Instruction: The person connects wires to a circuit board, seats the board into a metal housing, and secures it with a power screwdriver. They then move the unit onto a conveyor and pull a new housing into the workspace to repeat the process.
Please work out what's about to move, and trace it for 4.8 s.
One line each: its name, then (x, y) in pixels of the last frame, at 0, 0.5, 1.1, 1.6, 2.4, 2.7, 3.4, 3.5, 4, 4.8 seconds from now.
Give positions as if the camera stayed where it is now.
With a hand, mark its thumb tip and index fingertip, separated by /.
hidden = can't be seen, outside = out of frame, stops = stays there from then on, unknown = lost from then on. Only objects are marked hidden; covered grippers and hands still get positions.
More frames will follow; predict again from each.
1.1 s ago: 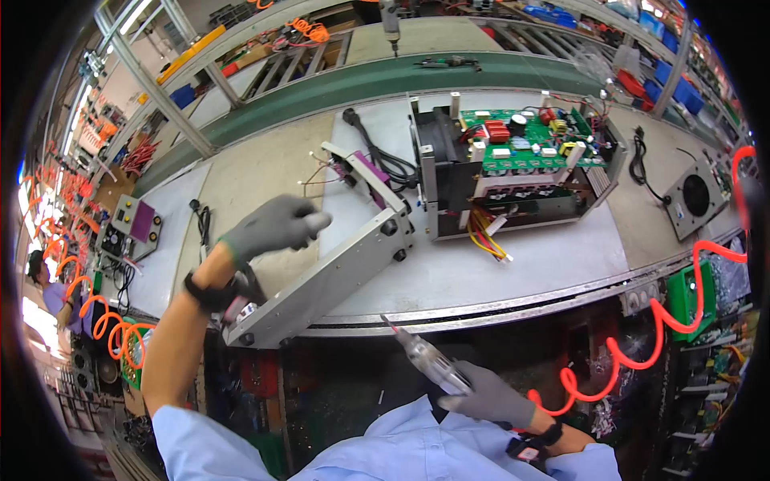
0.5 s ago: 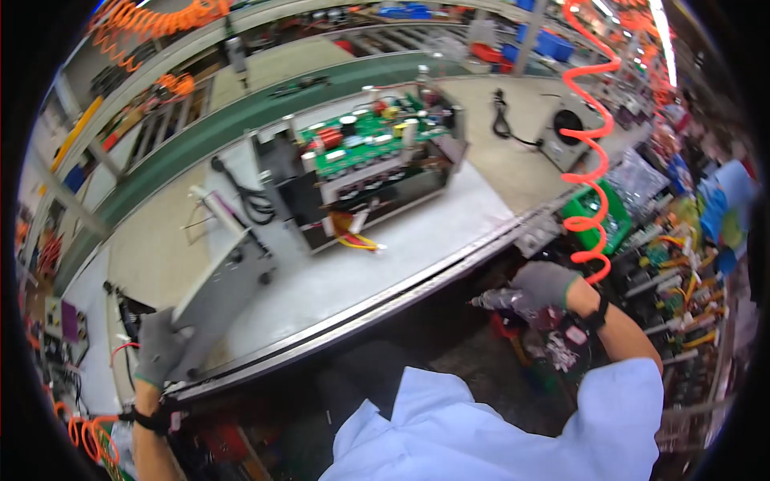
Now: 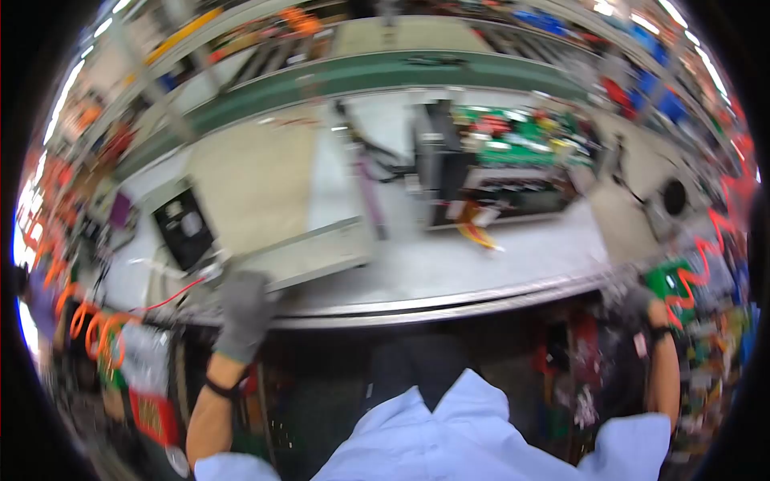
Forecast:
gray metal housing with fan and wires: (295, 255) (300, 264) (286, 274) (296, 267) (294, 272) (297, 274) (301, 271) (300, 273) (299, 277) (306, 275)
left hand: (272, 294)/(265, 285) (319, 304)/(306, 286) (260, 364)/(250, 357) (204, 302)/(203, 295) (221, 306)/(217, 296) (224, 306)/(218, 294) (229, 308)/(220, 294) (230, 308)/(221, 293) (232, 303)/(221, 286) (214, 318)/(195, 301)
right hand: (619, 301)/(623, 296) (513, 290)/(516, 275) (350, 294)/(339, 274) (354, 294)/(346, 274) (282, 271)/(295, 262) (257, 268)/(257, 263) (283, 234)/(292, 231) (283, 236)/(289, 234) (260, 246)/(263, 246) (267, 271)/(254, 248)

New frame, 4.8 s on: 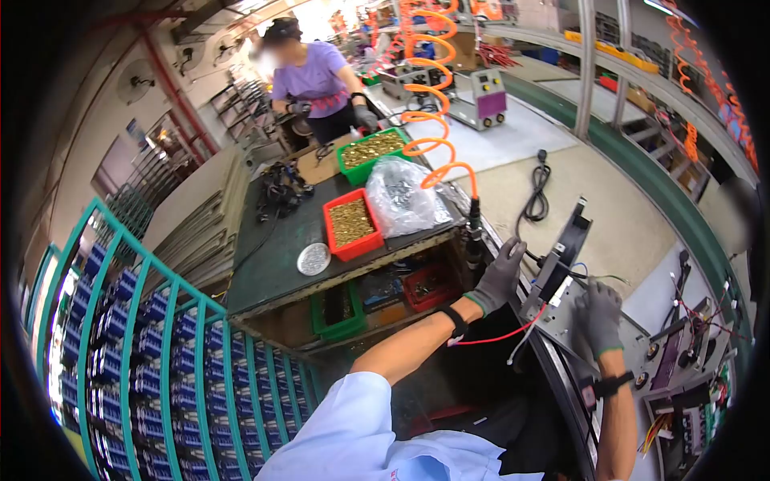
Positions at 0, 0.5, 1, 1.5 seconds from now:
left hand: (513, 268)/(521, 245) (176, 268)/(164, 253) unknown
right hand: (580, 301)/(591, 280) (540, 365)/(560, 331) (542, 364)/(560, 331) (545, 368)/(560, 339)

